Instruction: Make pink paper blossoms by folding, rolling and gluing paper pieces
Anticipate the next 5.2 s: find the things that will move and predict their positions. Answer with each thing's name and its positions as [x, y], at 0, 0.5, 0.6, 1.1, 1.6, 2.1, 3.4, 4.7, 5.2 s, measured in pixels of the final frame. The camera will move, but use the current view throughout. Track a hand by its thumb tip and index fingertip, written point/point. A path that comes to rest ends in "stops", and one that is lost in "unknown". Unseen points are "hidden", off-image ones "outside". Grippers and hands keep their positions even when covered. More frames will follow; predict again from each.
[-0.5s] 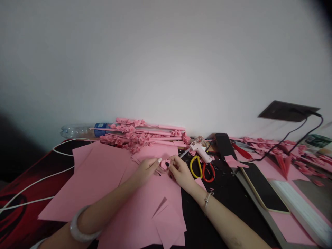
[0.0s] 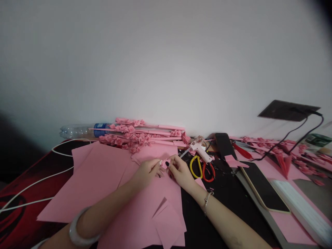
left hand: [163, 163]/[162, 170] [163, 164]/[165, 168] [162, 163]/[164, 168] [164, 166]/[165, 170] [163, 167]/[162, 171] [162, 167]/[160, 171] [165, 174]/[165, 161] [165, 172]/[164, 164] [166, 163]/[163, 165]
right hand: [167, 162]/[168, 164] [168, 162]/[169, 165] [167, 163]/[168, 165] [167, 165]/[168, 169] [165, 165]/[169, 177] [167, 163]/[169, 176] [164, 168]/[168, 174] [165, 166]/[170, 174] [168, 164]/[163, 156]

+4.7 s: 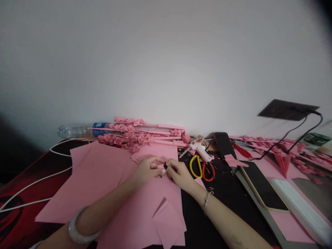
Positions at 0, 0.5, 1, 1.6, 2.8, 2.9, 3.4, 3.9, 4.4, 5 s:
left hand: [166, 172]/[165, 164] [166, 163]/[163, 165] [167, 163]/[162, 166] [168, 164]/[164, 166] [163, 160]/[162, 162] [163, 159]/[162, 162] [165, 162]/[163, 162] [168, 172]/[166, 164] [167, 171]/[163, 160] [166, 169]/[164, 160]
right hand: [166, 166]/[170, 174] [169, 164]/[163, 156] [170, 165]/[161, 160] [167, 165]/[166, 163] [168, 169]/[159, 161] [168, 170]/[158, 161] [171, 167]/[160, 161] [167, 167]/[171, 174] [168, 165]/[160, 162] [167, 165]/[160, 163]

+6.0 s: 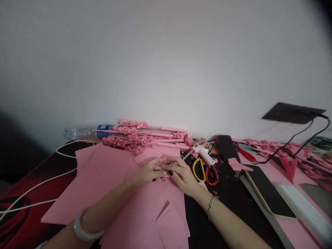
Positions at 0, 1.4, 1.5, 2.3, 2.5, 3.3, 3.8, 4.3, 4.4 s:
small folded pink paper piece: [165, 173] [169, 182] [169, 179] [165, 165] [164, 163] [165, 167] stops
right hand: [170, 172]/[162, 169] [168, 173]/[175, 182] [168, 171]/[176, 180] [175, 161]/[168, 164] [176, 161]/[169, 162] [176, 163]/[166, 164] [174, 169]/[164, 167] [173, 165]/[166, 166] [173, 165]/[168, 164]

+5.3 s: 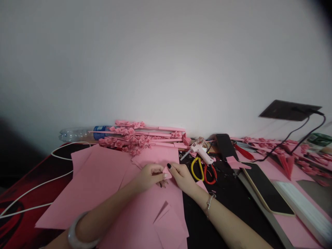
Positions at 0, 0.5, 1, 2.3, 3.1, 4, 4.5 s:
small folded pink paper piece: [167, 173] [165, 173] [166, 167] [162, 167] [161, 166] [166, 173] [166, 174]
left hand: [171, 176]/[166, 180] [163, 180]/[160, 181] [166, 170]/[162, 168] [165, 164]/[164, 168] [167, 167]/[165, 168] [171, 176]/[168, 180] [170, 178]/[167, 182]
right hand: [169, 165]/[176, 176] [165, 174]/[173, 179] [169, 166]/[171, 174] [167, 172]/[160, 164] [169, 169]/[161, 163] [170, 166]/[172, 174] [164, 171]/[164, 174]

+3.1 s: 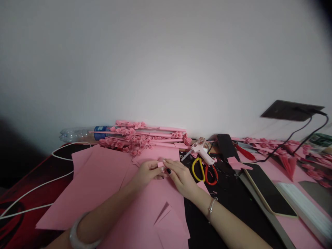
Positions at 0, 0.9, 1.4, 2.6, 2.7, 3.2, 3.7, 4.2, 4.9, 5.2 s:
small folded pink paper piece: [161, 166] [167, 173] [167, 175] [167, 177] [167, 178] [166, 178] [165, 172] [163, 171] [166, 177] [166, 178]
left hand: [168, 167]/[166, 168] [172, 176]/[168, 181] [171, 178]/[168, 183] [171, 179]/[167, 182] [171, 180]/[167, 183] [173, 183]/[166, 184] [169, 171]/[165, 177] [167, 172]/[163, 175] [172, 177]/[168, 181] [171, 181]/[169, 183]
right hand: [170, 170]/[162, 164] [170, 166]/[172, 175] [165, 172]/[164, 175] [168, 172]/[171, 177] [168, 172]/[174, 180] [169, 172]/[174, 181] [174, 165]/[162, 171] [169, 174]/[160, 168] [168, 170]/[170, 176] [168, 173]/[171, 182]

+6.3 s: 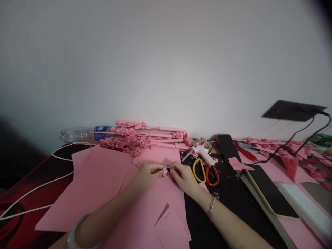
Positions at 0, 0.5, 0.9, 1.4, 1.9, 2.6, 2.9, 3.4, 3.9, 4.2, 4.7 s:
small folded pink paper piece: [165, 170] [165, 169] [166, 171] [166, 169] [166, 170] [164, 169] [167, 173] [168, 176] stops
left hand: [169, 170]/[169, 174] [167, 167]/[166, 170] [166, 175]/[164, 172] [164, 169]/[162, 170] [163, 169]/[161, 169] [162, 169]/[161, 176] [163, 175]/[163, 177] [165, 179]/[164, 178] stops
right hand: [171, 169]/[168, 172] [172, 168]/[169, 172] [169, 170]/[167, 173] [170, 171]/[166, 173] [171, 170]/[170, 176] [170, 168]/[173, 174] [170, 173]/[172, 180] [170, 174]/[170, 180] [170, 175]/[171, 182] stops

